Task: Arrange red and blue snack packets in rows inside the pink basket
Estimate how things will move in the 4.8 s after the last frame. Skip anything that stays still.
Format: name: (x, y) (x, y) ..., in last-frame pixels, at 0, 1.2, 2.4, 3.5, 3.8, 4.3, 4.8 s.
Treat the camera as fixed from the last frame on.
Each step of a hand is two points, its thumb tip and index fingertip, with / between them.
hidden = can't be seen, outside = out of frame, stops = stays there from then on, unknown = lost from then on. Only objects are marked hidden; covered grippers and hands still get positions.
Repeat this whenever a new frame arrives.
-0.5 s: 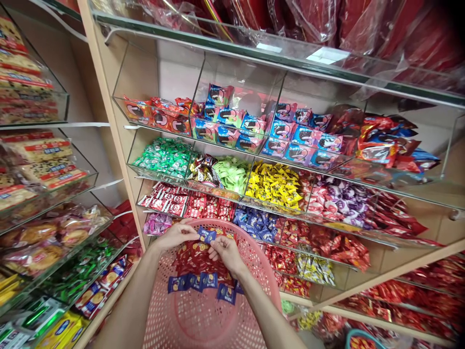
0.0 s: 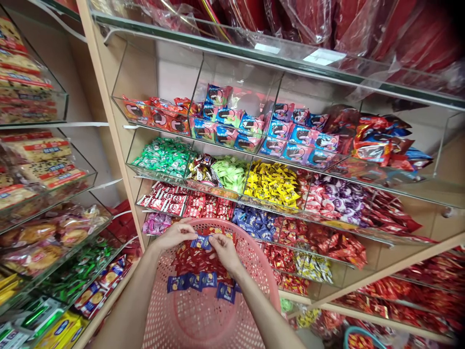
pink plastic basket: (211, 295) (211, 300) (213, 272) (211, 275) (214, 280) (213, 282) (213, 286)
blue snack packet: (203, 242) (237, 275) (239, 267) hidden hidden hidden hidden
blue snack packet: hidden hidden hidden (216, 232) (202, 238) (201, 239) (204, 233)
right hand: (211, 238)/(208, 242) (236, 274)/(242, 277) (263, 220)/(265, 216) (216, 232)/(216, 233) (202, 241)/(202, 239) (209, 237)/(208, 244) (208, 240)/(209, 248)

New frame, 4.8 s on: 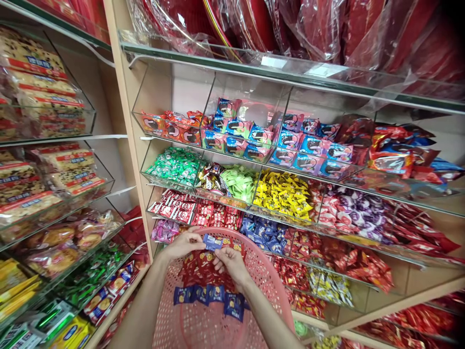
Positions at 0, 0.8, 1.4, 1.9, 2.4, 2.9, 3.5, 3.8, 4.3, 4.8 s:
pink plastic basket: (222, 300) (221, 301) (221, 302) (219, 313) (220, 315) (221, 316) (220, 314) (221, 309) (222, 302) (222, 306)
blue snack packet: (212, 242) (211, 244) (213, 250) (221, 257) (244, 283) stops
right hand: (217, 250)/(218, 258) (221, 252)/(217, 244) (224, 247)/(223, 255) (230, 253)/(233, 261) (242, 298)/(248, 305) (246, 300)/(249, 304) (256, 257)/(262, 270) (267, 236)/(266, 241) (258, 231)/(259, 238) (262, 238)/(263, 248)

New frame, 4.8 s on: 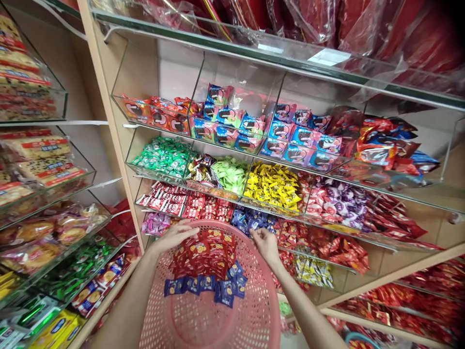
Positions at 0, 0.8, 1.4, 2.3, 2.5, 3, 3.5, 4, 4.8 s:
pink plastic basket: (210, 295) (208, 292) (208, 293) (208, 300) stops
blue snack packet: (255, 233) (200, 235) (202, 234) (213, 280) (211, 282) (212, 283) (213, 284) (214, 287) (216, 291)
left hand: (197, 230)/(197, 239) (195, 235)/(192, 240) (196, 241)/(190, 244) (198, 232)/(195, 241) stops
right hand: (251, 229)/(252, 239) (204, 242)/(208, 230) (210, 236)/(208, 244) (208, 280)/(214, 289) (209, 285)/(213, 292) unknown

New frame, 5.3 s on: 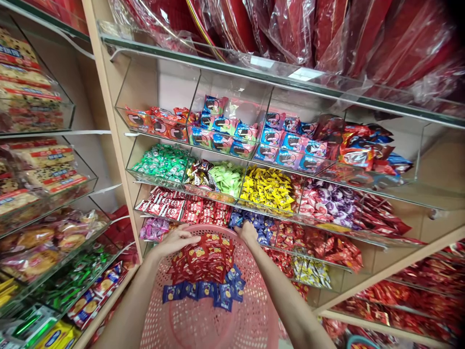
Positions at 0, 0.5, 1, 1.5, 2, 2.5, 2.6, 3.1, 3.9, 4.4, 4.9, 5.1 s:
pink plastic basket: (209, 298) (208, 299) (208, 302) (208, 299) (207, 297) (208, 300) (208, 301) (208, 302) (208, 306) (207, 307) (208, 302) (208, 303)
blue snack packet: hidden (254, 227) (216, 238) (202, 244) (201, 241) (202, 243) (202, 244) (203, 248) (195, 285) (195, 286) (203, 287) (205, 287)
left hand: (198, 239)/(195, 247) (197, 238)/(194, 246) (196, 239)/(197, 242) (197, 244)/(194, 246) (195, 241)/(192, 244) (195, 242)/(193, 245) (195, 242)/(193, 245) (196, 241)/(193, 244) (197, 238)/(191, 244) (197, 238)/(191, 244) (195, 231)/(194, 238) (195, 233)/(193, 240)
right hand: (236, 227)/(242, 227) (253, 225)/(252, 228) (225, 233)/(222, 238) (209, 236)/(205, 243) (210, 235)/(208, 239) (208, 234)/(207, 238) (208, 234)/(206, 238) (209, 240)/(208, 243) (198, 281)/(199, 282) (202, 283)/(200, 284) (202, 276)/(205, 285) (236, 234)/(236, 239)

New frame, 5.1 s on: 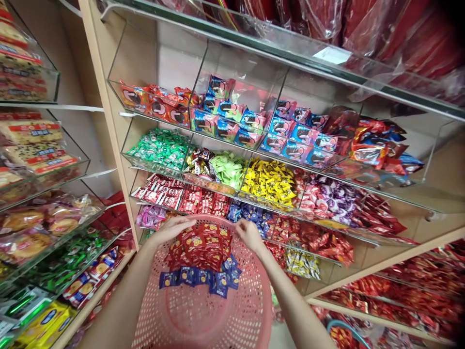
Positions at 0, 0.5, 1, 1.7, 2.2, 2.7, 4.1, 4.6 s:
blue snack packet: hidden hidden (245, 221) (208, 250) (175, 276) (171, 276) (176, 270) (200, 230)
right hand: (234, 226)/(233, 230) (247, 228)/(240, 218) (245, 227)/(243, 214) (212, 241)/(213, 248) (179, 272)/(183, 275) (174, 276)/(172, 279) (186, 264)/(186, 265) (208, 234)/(208, 232)

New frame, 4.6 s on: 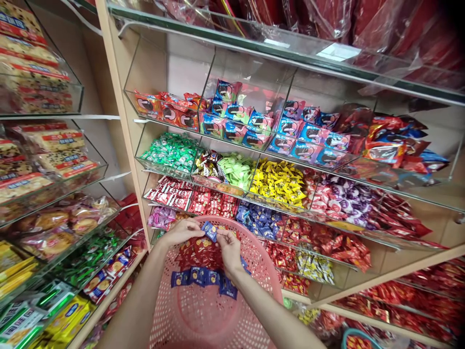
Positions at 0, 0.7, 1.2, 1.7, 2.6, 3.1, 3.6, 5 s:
pink plastic basket: (214, 292) (214, 291) (214, 291) (217, 283) (218, 278) (219, 287) (234, 287) (233, 276)
blue snack packet: (210, 231) (211, 231) (194, 259) (180, 272) (186, 269) (185, 279) (197, 283) (201, 279)
left hand: (204, 233)/(201, 237) (203, 232)/(200, 236) (203, 220)/(203, 230) (203, 220)/(202, 231) (203, 215)/(200, 226) (203, 218)/(200, 230) (208, 218)/(204, 221) (212, 223)/(207, 223)
right hand: (218, 234)/(218, 232) (216, 238)/(222, 239) (202, 264)/(206, 264) (181, 274)/(186, 270) (277, 283)/(287, 274) (280, 312)/(277, 298) (293, 306)/(287, 296) (305, 260)/(301, 257)

